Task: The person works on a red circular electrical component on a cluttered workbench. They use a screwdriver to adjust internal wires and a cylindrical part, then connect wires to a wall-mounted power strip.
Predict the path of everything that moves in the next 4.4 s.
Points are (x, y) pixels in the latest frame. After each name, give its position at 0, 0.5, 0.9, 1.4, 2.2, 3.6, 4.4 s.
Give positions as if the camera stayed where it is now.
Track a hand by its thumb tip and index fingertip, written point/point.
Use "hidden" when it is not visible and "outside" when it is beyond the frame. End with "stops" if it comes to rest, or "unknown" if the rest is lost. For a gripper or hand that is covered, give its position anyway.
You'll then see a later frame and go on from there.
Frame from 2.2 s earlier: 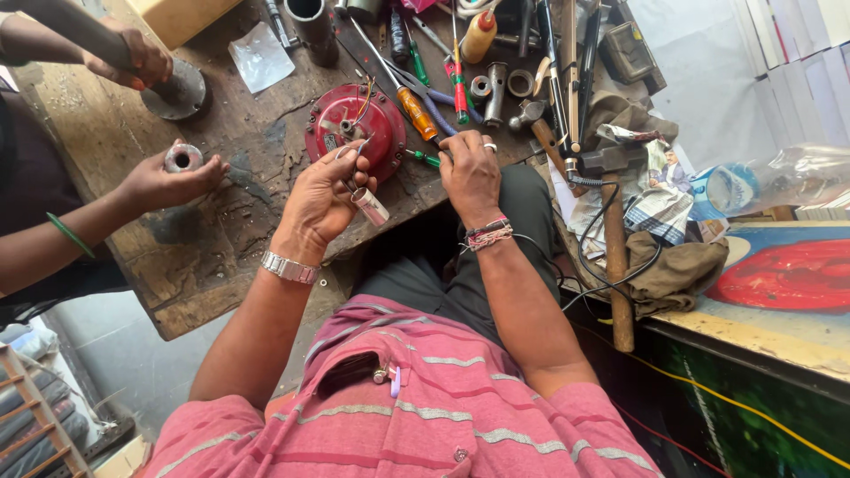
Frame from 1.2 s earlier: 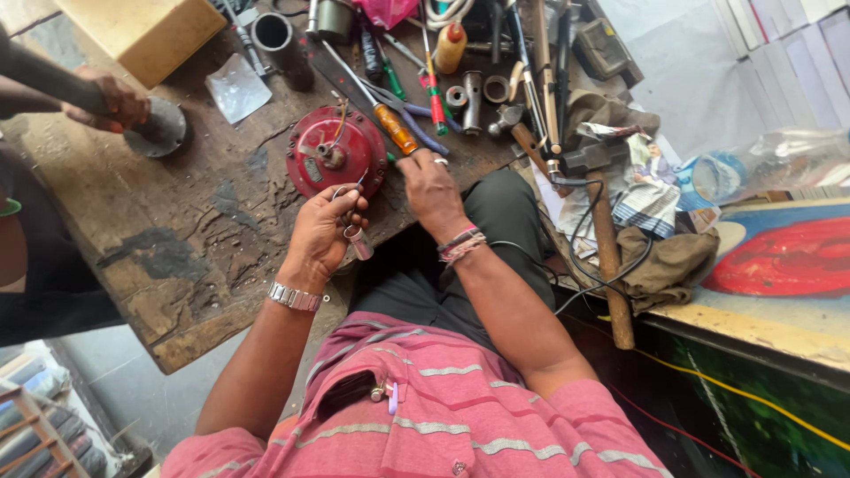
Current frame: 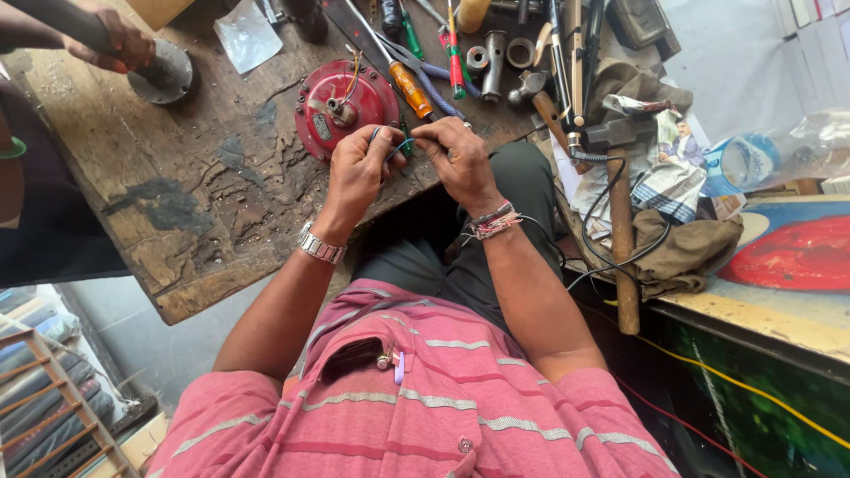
small cylindrical capacitor with blue wires: (388, 165) (397, 191) (379, 181) (375, 199) (682, 361) outside outside
left hand: (388, 132)/(401, 140) (408, 161)/(401, 190) (383, 160)/(387, 180) (393, 153)/(402, 164) (677, 342)/(697, 344) outside outside
right hand: (418, 140)/(415, 130) (409, 161)/(406, 154) (452, 113)/(449, 104) (418, 147)/(421, 141) (725, 370)/(724, 360) outside outside

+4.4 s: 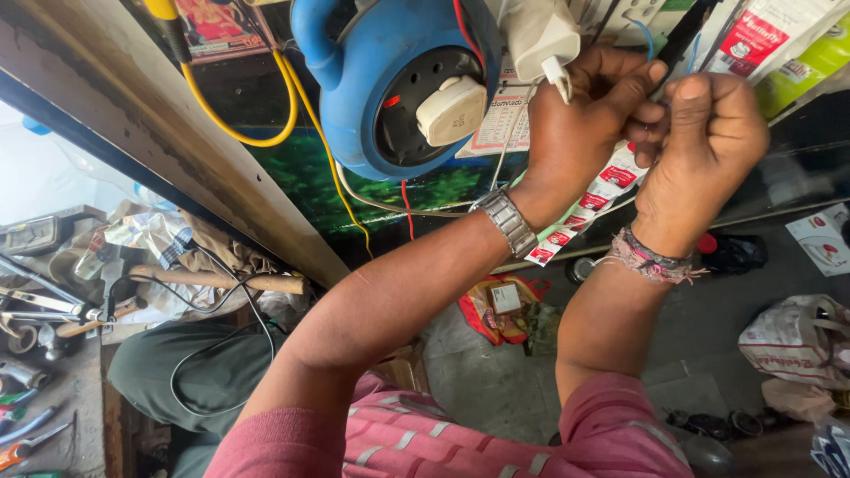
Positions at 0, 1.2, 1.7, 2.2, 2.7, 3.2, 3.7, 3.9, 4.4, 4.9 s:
small cylindrical capacitor with blue wires: (643, 133) (631, 127) (621, 128) (618, 125) (616, 121) (612, 129) stops
left hand: (653, 71)/(646, 69) (620, 65)/(621, 75) (632, 47)/(631, 58) (604, 24)/(607, 44) (591, 38)/(599, 50) (614, 45)/(614, 62) (611, 46)/(614, 50) (604, 62)/(614, 55) (600, 69)/(609, 57) (601, 70)/(610, 69)
right hand: (699, 78)/(674, 113) (658, 58)/(643, 94) (663, 24)/(650, 64) (662, 24)/(649, 62) (651, 29)/(634, 67) (643, 32)/(630, 71) (642, 29)/(634, 70) (649, 49)/(639, 84) (659, 67)/(644, 96) (664, 56)/(645, 87)

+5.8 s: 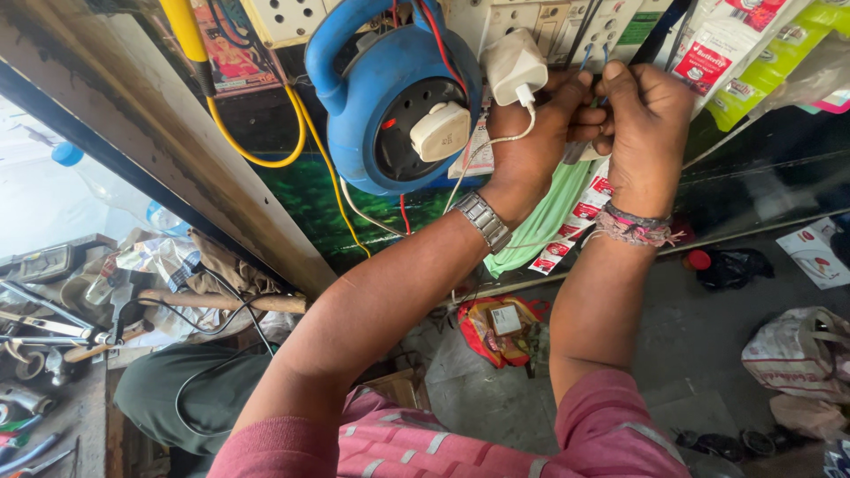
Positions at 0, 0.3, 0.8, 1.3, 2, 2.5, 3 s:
small cylindrical capacitor with blue wires: (580, 151) (579, 149) (578, 149) (596, 142) (607, 161) (426, 314) (179, 470)
left hand: (582, 76)/(588, 86) (581, 77)/(586, 84) (580, 77)/(585, 84) (575, 118)/(581, 108) (580, 149)/(588, 144) (404, 306)/(403, 295) (159, 462)/(164, 459)
right hand: (613, 65)/(602, 96) (612, 62)/(601, 92) (613, 61)/(601, 93) (626, 111)/(615, 132) (635, 146)/(624, 160) (453, 314)/(456, 313) (170, 462)/(170, 461)

